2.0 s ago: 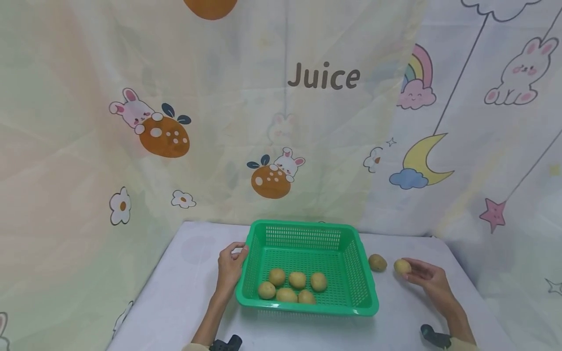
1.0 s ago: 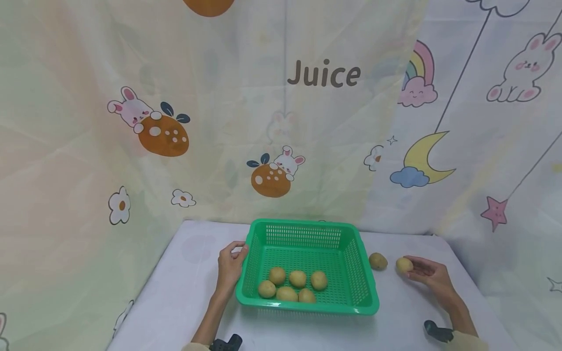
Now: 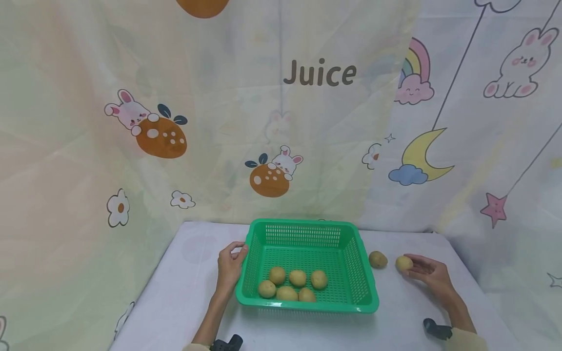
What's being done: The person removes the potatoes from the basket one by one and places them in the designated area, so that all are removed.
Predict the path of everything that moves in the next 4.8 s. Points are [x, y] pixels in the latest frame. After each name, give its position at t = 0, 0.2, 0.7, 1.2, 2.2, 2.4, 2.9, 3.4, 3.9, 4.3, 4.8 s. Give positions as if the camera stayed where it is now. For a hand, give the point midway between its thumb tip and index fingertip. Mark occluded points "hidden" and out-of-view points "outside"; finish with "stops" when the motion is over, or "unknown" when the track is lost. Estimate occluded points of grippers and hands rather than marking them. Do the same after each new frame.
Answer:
right hand: [409, 266] [409, 266] [407, 267] [407, 265] [409, 263] [410, 263] [419, 257] [418, 254] [403, 257] [387, 262] [371, 266]

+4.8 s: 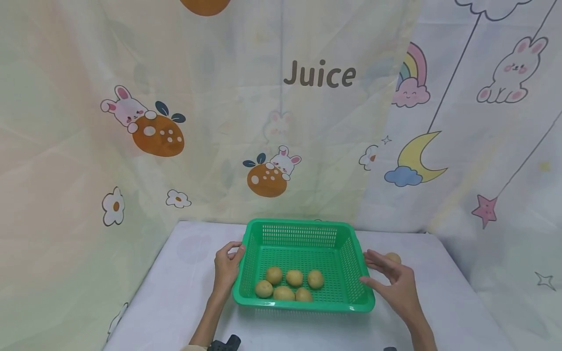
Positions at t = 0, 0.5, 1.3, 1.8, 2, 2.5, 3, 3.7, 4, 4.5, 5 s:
right hand: [368, 266] [354, 268] [342, 269] [333, 269] [331, 269] [327, 275] [321, 277] [317, 281] stops

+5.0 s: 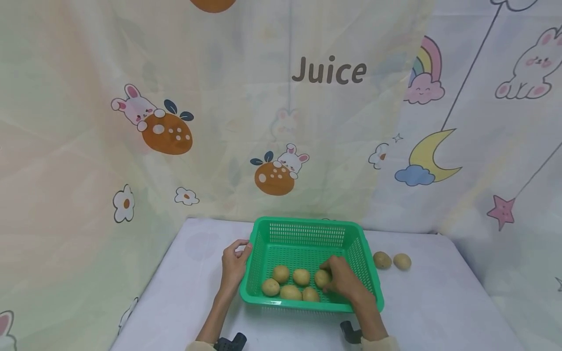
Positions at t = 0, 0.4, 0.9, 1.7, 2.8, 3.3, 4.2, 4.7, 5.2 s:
round yellow potato: [323, 278] [323, 280] [321, 281] [313, 270] [321, 267] [329, 271] [343, 274] [354, 273] [360, 273]
right hand: [323, 283] [323, 284] [321, 284] [311, 272] [319, 270] [328, 274] [343, 276] [353, 275] [361, 275]

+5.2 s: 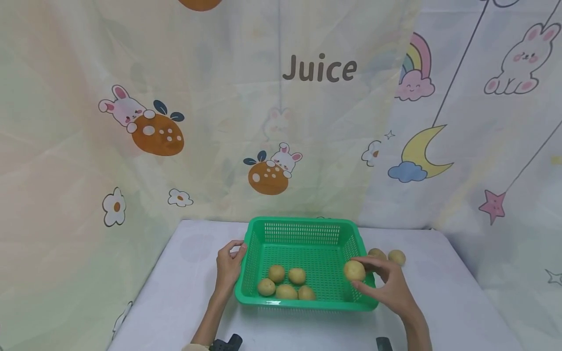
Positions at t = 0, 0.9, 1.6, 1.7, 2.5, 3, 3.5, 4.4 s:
round yellow potato: [354, 271] [373, 269] [388, 271] [388, 272] [387, 275] stops
right hand: [356, 273] [376, 270] [390, 272] [390, 272] [387, 274] stops

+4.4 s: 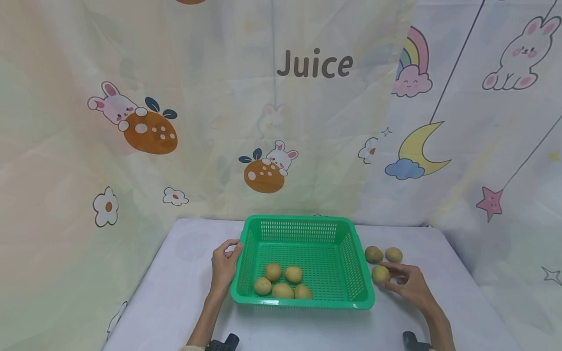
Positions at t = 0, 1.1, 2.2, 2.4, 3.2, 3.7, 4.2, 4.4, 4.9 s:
right hand: [383, 277] [381, 277] [390, 274] [394, 271] [388, 267] [373, 266] [356, 268] [347, 269] [331, 271]

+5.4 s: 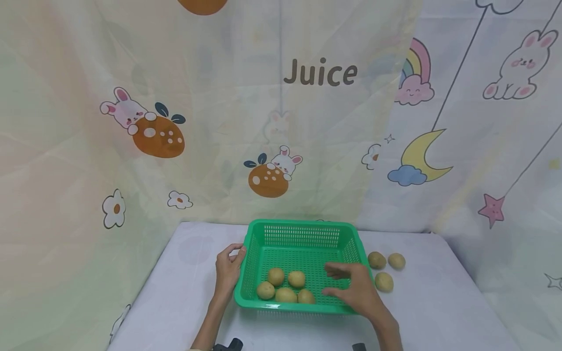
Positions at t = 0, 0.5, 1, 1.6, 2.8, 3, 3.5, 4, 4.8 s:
golden-brown potato: [306, 297] [306, 297] [306, 297] [306, 297] [305, 297] [306, 296] [309, 286] [317, 280] [322, 286]
right hand: [325, 281] [318, 285] [313, 290] [308, 296] [306, 301] [307, 301] [309, 288] [315, 281] [323, 287]

